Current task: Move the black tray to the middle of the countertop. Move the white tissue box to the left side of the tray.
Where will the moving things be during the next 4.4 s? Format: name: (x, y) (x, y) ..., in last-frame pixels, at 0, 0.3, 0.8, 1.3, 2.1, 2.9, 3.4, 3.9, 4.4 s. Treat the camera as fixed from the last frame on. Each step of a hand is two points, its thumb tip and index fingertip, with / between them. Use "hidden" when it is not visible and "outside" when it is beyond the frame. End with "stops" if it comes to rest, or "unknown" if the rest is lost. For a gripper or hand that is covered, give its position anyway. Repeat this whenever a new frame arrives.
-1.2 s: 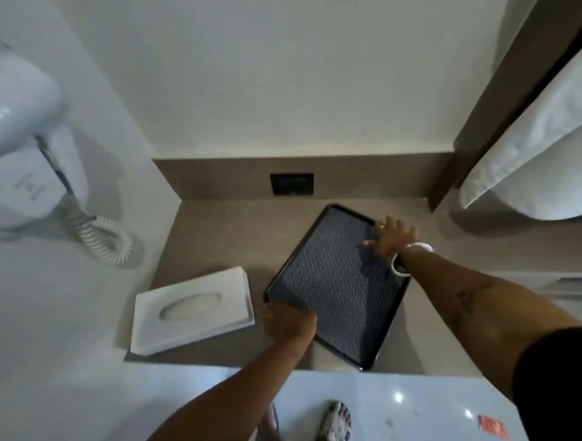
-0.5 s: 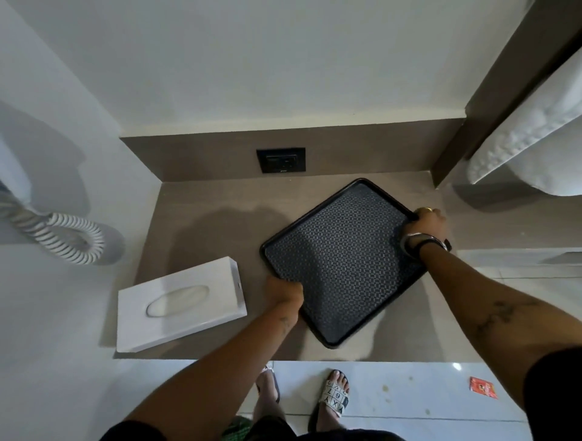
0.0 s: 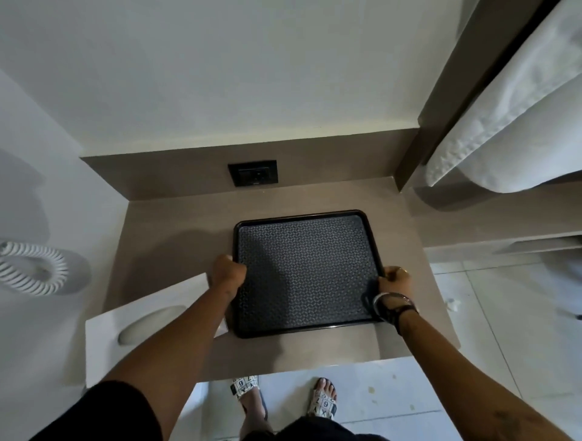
black rectangular tray: (307, 273) (304, 272) (307, 270) (304, 255) (298, 229) stops
white tissue box: (153, 327) (153, 327) (153, 327) (153, 327) (153, 327) (156, 323) (142, 268) (140, 254) (135, 252)
left hand: (242, 266)/(239, 267) (239, 272)/(239, 274) (302, 340)/(282, 307) (296, 326)/(278, 296) (286, 282)/(268, 257) (178, 360)/(161, 289) (178, 260)/(115, 247) (176, 243)/(116, 235) (167, 292)/(140, 257)
right hand: (380, 285)/(380, 277) (378, 281)/(376, 275) (309, 341)/(324, 306) (302, 329)/(319, 293) (295, 290)/(311, 258) (242, 350)/(243, 309) (243, 349)/(248, 314) (242, 347)/(245, 311) (245, 345)/(244, 310)

